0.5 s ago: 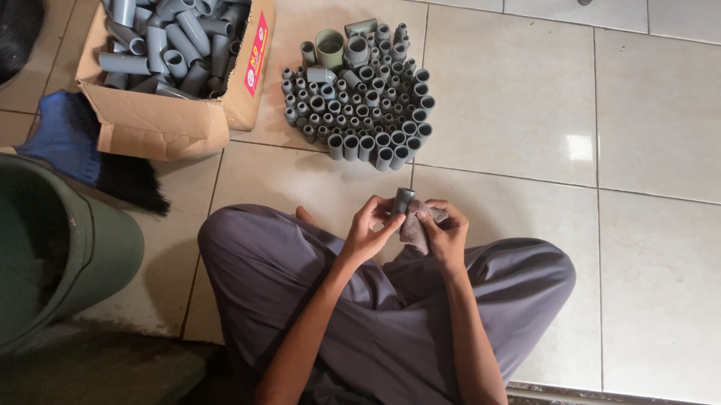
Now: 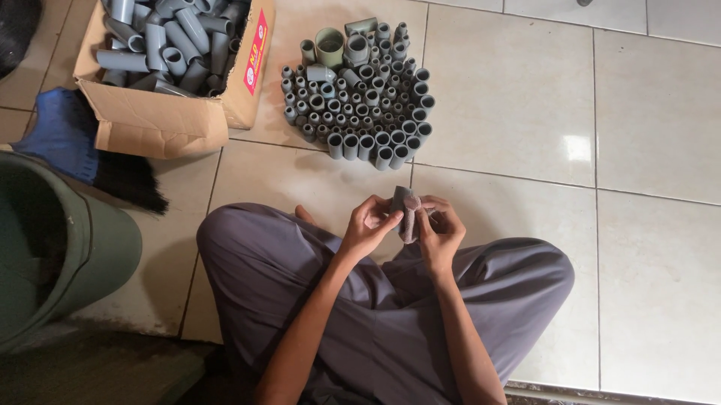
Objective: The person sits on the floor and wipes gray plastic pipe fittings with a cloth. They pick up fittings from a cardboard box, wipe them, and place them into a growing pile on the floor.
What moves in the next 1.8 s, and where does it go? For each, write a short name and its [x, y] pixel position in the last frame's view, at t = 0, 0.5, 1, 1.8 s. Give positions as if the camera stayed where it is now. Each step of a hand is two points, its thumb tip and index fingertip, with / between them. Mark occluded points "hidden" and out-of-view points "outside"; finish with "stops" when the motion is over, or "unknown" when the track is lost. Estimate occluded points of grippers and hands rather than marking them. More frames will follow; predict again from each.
gray plastic pipe fitting: [401, 201] [401, 204] [396, 198] [391, 190]
right hand: [417, 207]/[424, 203] [408, 207]/[415, 200] [400, 210]/[404, 202] [397, 207]/[400, 205]

